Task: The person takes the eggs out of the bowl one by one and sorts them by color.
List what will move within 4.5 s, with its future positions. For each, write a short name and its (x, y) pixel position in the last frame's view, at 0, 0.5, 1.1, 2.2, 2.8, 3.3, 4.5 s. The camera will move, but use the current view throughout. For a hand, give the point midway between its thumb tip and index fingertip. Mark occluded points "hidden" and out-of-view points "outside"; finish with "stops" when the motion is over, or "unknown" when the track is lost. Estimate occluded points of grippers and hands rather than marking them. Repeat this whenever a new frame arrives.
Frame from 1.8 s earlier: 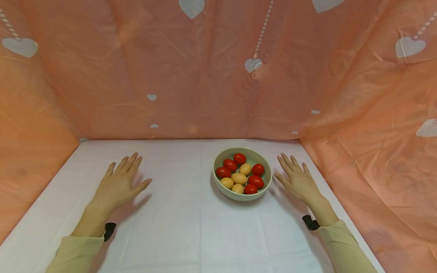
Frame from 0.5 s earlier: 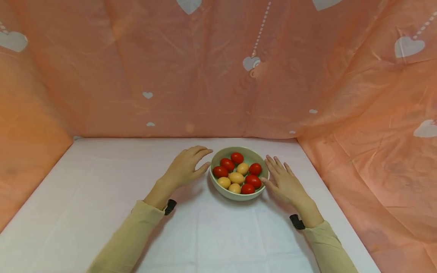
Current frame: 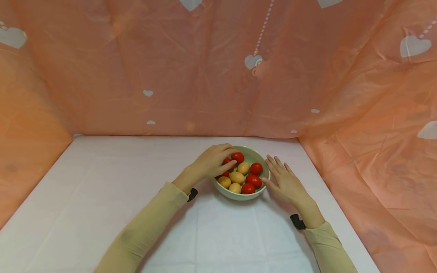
red egg: (238, 157) (238, 157) (239, 158) (237, 154) (220, 150) (200, 151) (182, 172)
left hand: (235, 158) (239, 158) (239, 160) (237, 155) (220, 150) (201, 152) (184, 175)

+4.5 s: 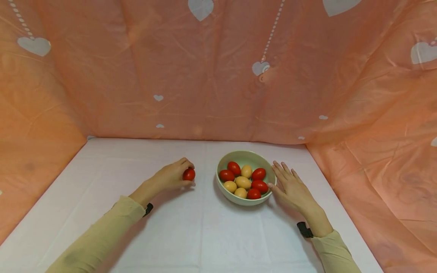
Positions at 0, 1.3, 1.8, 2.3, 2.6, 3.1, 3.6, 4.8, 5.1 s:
red egg: (188, 174) (135, 177) (130, 176) stops
left hand: (190, 178) (138, 180) (134, 179) (134, 179) (133, 179) (133, 178) (143, 164) (213, 152) (226, 158)

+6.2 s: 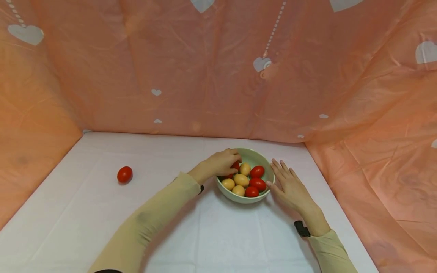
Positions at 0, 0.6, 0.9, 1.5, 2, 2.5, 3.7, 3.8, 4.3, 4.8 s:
red egg: (235, 165) (235, 165) (235, 166) (235, 166) (236, 163) (233, 159) (195, 156) (192, 157) (173, 162) (156, 167)
left hand: (236, 168) (236, 168) (236, 169) (236, 168) (238, 166) (234, 161) (195, 158) (192, 158) (173, 163) (155, 169)

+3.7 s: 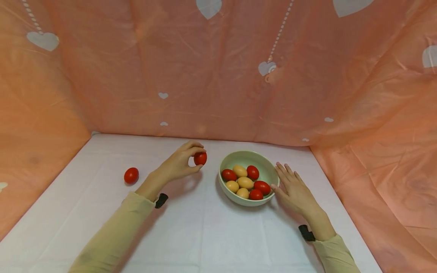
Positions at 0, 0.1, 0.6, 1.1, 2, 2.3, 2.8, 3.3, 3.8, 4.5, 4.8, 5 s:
red egg: (200, 158) (197, 158) (179, 163) (162, 169) (147, 176) stops
left hand: (200, 160) (197, 160) (178, 165) (161, 170) (147, 178) (144, 178) (143, 178) (145, 177) (161, 169) (204, 160) (219, 160) (230, 162)

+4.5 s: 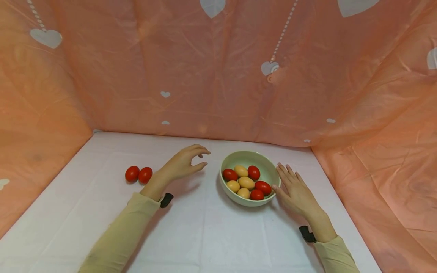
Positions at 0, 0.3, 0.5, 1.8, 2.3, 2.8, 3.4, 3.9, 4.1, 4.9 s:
red egg: (254, 173) (254, 173) (254, 173) (254, 173) (255, 172) (254, 171) (255, 167) (243, 163) (237, 162) (205, 161)
left hand: (205, 160) (221, 160) (231, 162) (254, 171) (256, 173) (256, 171) (255, 167) (243, 164) (237, 163) (205, 161)

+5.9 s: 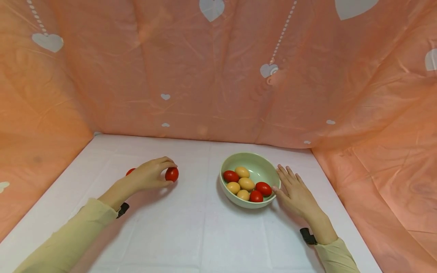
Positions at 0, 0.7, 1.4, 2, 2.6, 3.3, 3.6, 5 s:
red egg: (172, 174) (160, 179) stops
left hand: (171, 175) (160, 180) (158, 180) (163, 175) (188, 170) (225, 168) (238, 172) (258, 195)

